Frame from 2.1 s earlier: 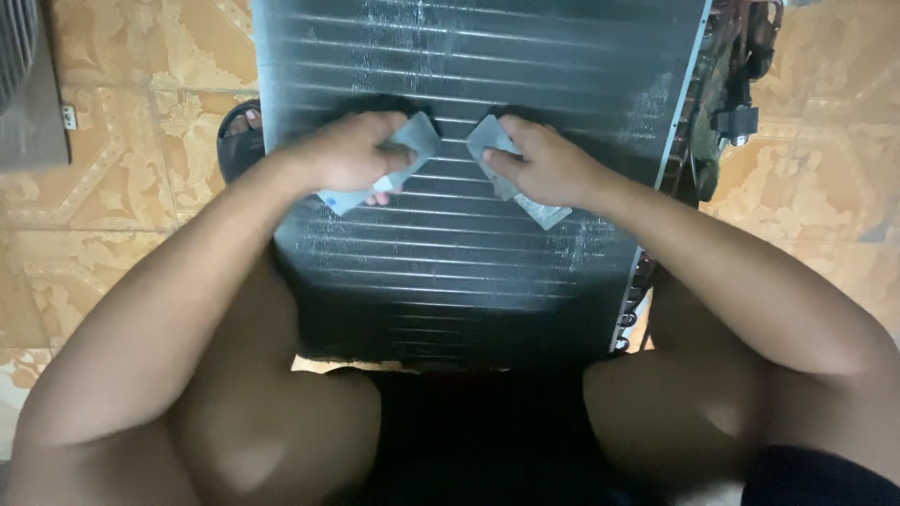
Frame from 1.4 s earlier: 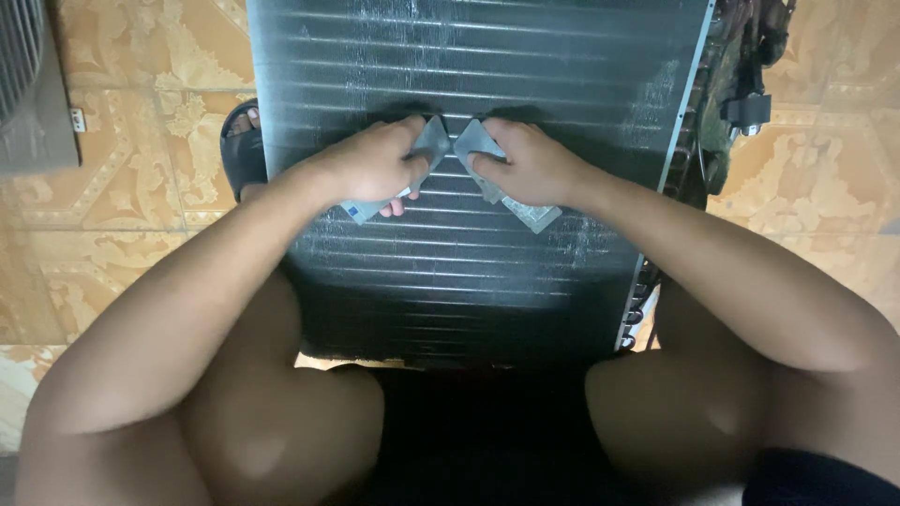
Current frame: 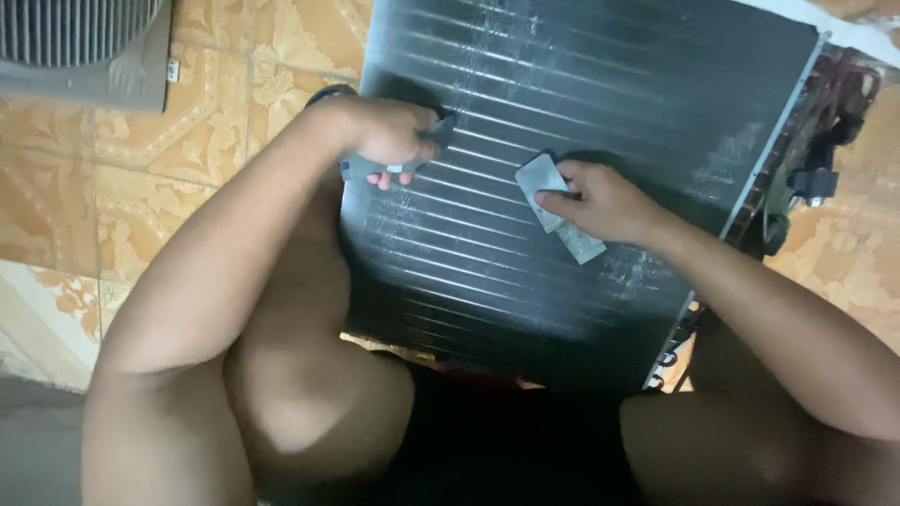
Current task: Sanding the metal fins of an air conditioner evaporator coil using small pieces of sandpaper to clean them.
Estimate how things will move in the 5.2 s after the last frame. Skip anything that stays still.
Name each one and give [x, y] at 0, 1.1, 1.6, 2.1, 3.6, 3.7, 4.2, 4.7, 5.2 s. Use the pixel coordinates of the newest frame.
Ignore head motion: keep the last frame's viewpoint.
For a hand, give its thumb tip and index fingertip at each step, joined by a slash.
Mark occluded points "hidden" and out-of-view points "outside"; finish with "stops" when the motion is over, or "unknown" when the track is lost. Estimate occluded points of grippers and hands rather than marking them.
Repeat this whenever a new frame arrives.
grey strip with white band and blue mark: [399, 152] [439, 164] [493, 161] [503, 213] [518, 206] [518, 192] [503, 196] [504, 206] [505, 208]
plain mottled grey strip: [560, 208] [623, 184] [672, 186] [627, 214] [608, 225] [608, 216] [607, 221] [599, 222] [597, 227]
left hand: [427, 152]/[418, 158] [467, 168]/[470, 143] [519, 150]/[523, 133] [535, 210]/[540, 195] [550, 196]/[556, 185] [550, 176]/[558, 162] [531, 185]/[537, 177] [533, 199]/[535, 183] [533, 201]/[536, 188]
right hand: [544, 201]/[542, 195] [604, 186]/[611, 178] [652, 191]/[654, 189] [603, 207]/[616, 209] [576, 212]/[578, 215] [582, 204]/[578, 198] [577, 207]/[577, 207] [574, 210]/[573, 207] [568, 213]/[571, 211]

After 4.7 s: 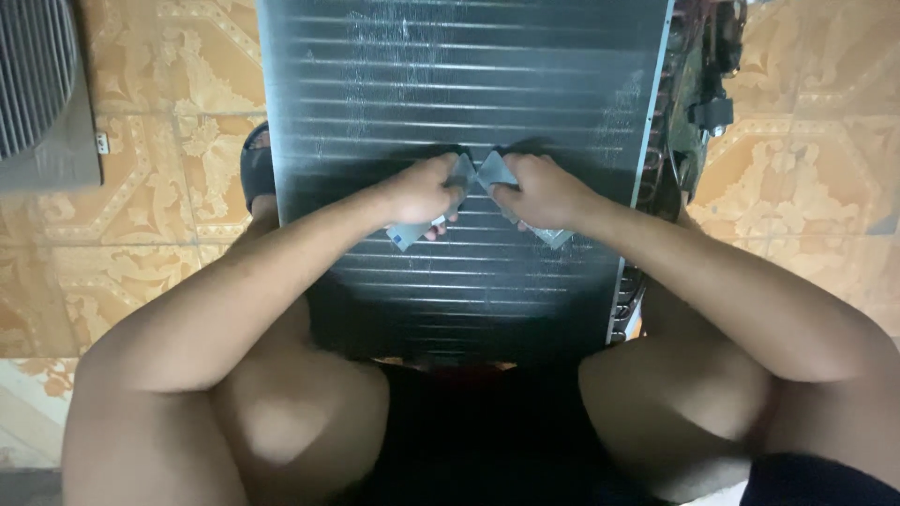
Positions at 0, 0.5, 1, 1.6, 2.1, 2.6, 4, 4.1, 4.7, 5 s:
grey strip with white band and blue mark: [435, 204] [434, 206] [437, 207] [440, 207] [439, 187] [433, 189] [438, 202] [439, 201] [437, 168] [427, 188]
plain mottled grey strip: [523, 200] [523, 205] [518, 205] [518, 206] [523, 189] [533, 194] [520, 200] [519, 198] [520, 181] [530, 193]
left hand: [458, 191]/[461, 175] [457, 193]/[461, 180] [461, 195]/[457, 172] [464, 193]/[465, 171] [462, 166]/[465, 137] [456, 174]/[459, 160] [462, 185]/[464, 176] [462, 183]/[464, 171] [454, 144]/[459, 128] [449, 167]/[450, 153]
right hand: [495, 194]/[498, 191] [491, 198]/[496, 195] [487, 197]/[490, 193] [485, 197]/[488, 184] [487, 179]/[494, 163] [499, 179]/[501, 178] [482, 191]/[495, 165] [482, 190]/[495, 165] [489, 165]/[489, 159] [499, 179]/[501, 178]

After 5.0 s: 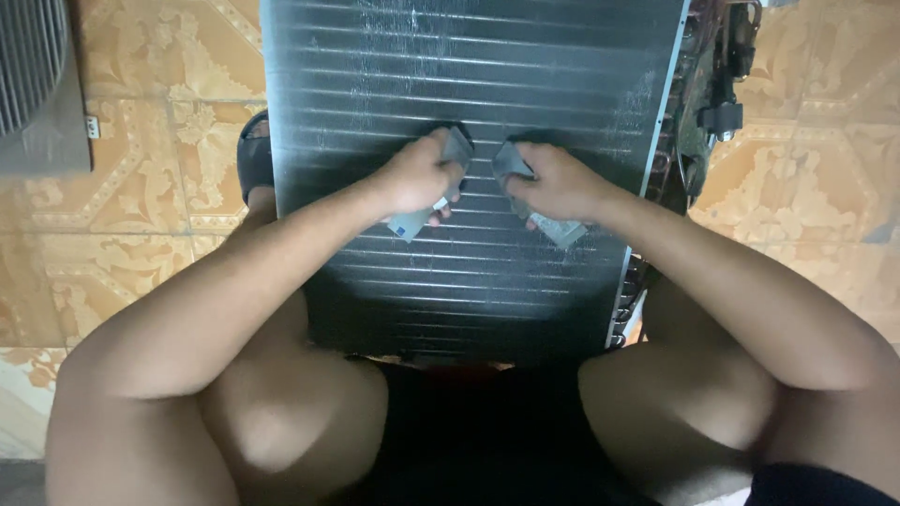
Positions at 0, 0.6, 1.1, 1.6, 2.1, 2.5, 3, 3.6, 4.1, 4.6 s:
grey strip with white band and blue mark: [433, 187] [442, 201] [444, 200] [355, 70] [352, 93] [361, 40] [360, 73] [426, 143] [504, 150] [525, 128]
plain mottled grey strip: [537, 195] [529, 202] [526, 202] [554, 169] [575, 153] [587, 95] [663, 94] [655, 104] [606, 118] [722, 68]
left hand: [456, 167]/[457, 153] [467, 185]/[467, 173] [470, 185]/[471, 175] [368, 76]/[353, 22] [351, 67]/[365, 37] [374, 83]/[371, 11] [401, 74]/[395, 67] [451, 145]/[468, 152] [518, 180]/[532, 157] [546, 147]/[549, 114]
right hand: [506, 181]/[508, 180] [497, 186]/[501, 184] [497, 189]/[503, 186] [530, 158]/[526, 147] [578, 130]/[548, 115] [577, 120]/[557, 83] [600, 100]/[614, 70] [621, 119]/[598, 124] [581, 145]/[570, 149] [663, 72]/[657, 78]

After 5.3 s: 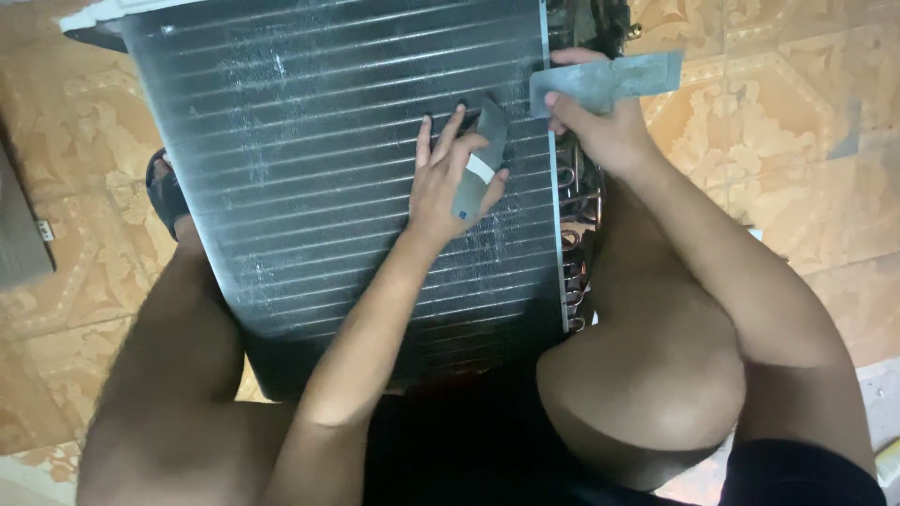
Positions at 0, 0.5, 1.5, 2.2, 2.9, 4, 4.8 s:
grey strip with white band and blue mark: [480, 159] [478, 154] [485, 156] [487, 161] [422, 81] stops
plain mottled grey strip: [606, 82] [585, 87] [589, 90] [594, 82] [527, 45] [513, 55] [513, 54]
left hand: [501, 174]/[480, 144] [503, 170]/[477, 133] [508, 161]/[487, 134] [490, 163]/[493, 144] [437, 88]/[431, 54] [430, 89]/[433, 59] [433, 92]/[435, 61]
right hand: [551, 101]/[556, 58] [545, 107]/[543, 65] [551, 103]/[557, 48] [544, 96]/[562, 40] [487, 62]/[492, 10] [476, 76]/[480, 23] [476, 77]/[482, 20]

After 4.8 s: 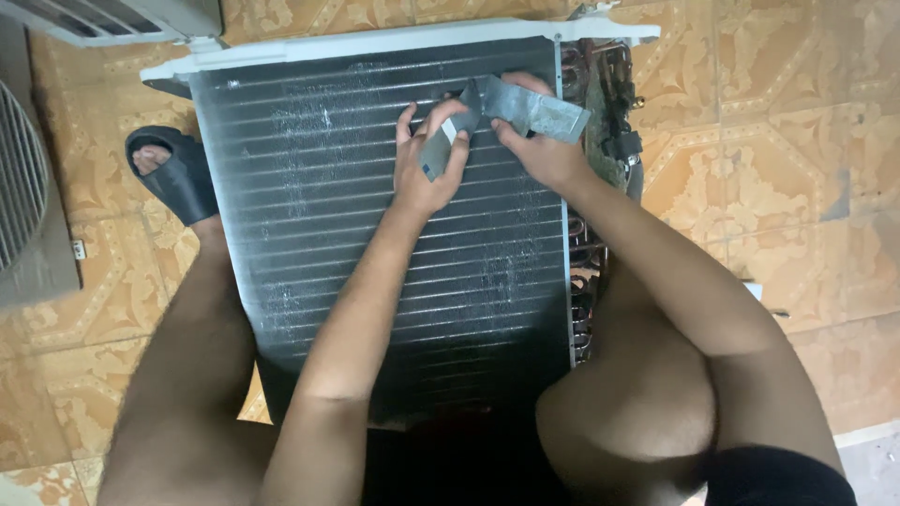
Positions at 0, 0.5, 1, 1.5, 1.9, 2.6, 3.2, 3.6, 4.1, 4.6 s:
grey strip with white band and blue mark: [449, 131] [456, 133] [436, 119] [448, 125] [449, 125] [450, 127] [444, 117] [513, 142] stops
plain mottled grey strip: [533, 108] [538, 112] [545, 103] [537, 106] [536, 106] [531, 110] [629, 84] [618, 106] [611, 109] [607, 111]
left hand: [460, 138]/[464, 112] [462, 140]/[470, 114] [448, 126]/[449, 98] [456, 131]/[462, 104] [456, 135]/[460, 106] [457, 133]/[464, 109] [453, 131]/[454, 97] [521, 152]/[526, 125] stops
right hand: [499, 126]/[508, 80] [502, 125]/[506, 83] [512, 114]/[524, 71] [506, 118]/[509, 74] [505, 118]/[510, 76] [503, 121]/[507, 79] [591, 92]/[611, 50] [588, 115]/[594, 77] [581, 118]/[585, 82] [577, 119]/[581, 84]

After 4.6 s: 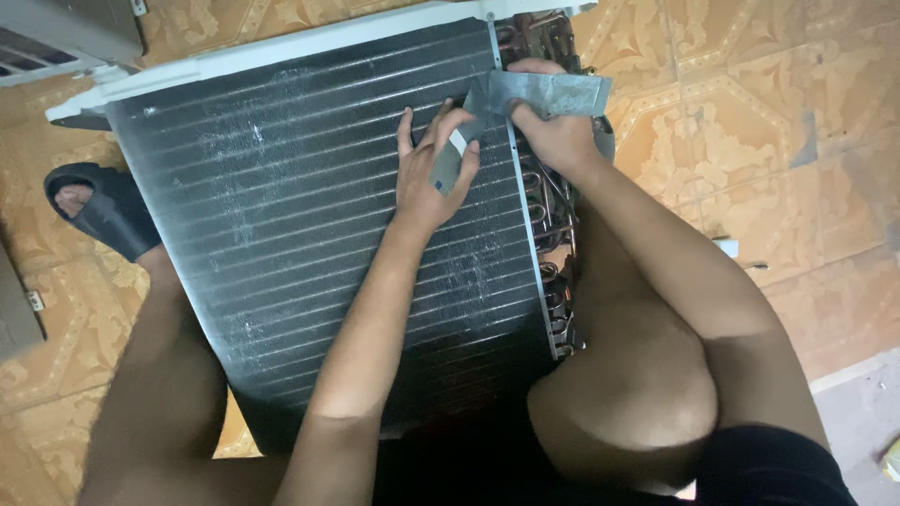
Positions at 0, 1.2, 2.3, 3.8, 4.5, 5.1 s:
grey strip with white band and blue mark: [458, 138] [427, 128] [354, 366] [215, 229] [248, 246] [264, 252]
plain mottled grey strip: [547, 94] [555, 97] [621, 438] [423, 166] [387, 194] [350, 220]
left hand: [470, 147]/[469, 118] [440, 135]/[428, 100] [368, 356]/[385, 387] [181, 223]/[191, 203] [234, 286]/[240, 218] [257, 258]/[268, 249]
right hand: [518, 106]/[515, 70] [516, 90]/[526, 50] [558, 454]/[567, 399] [428, 153]/[420, 134] [416, 209]/[401, 184] [349, 234]/[356, 224]

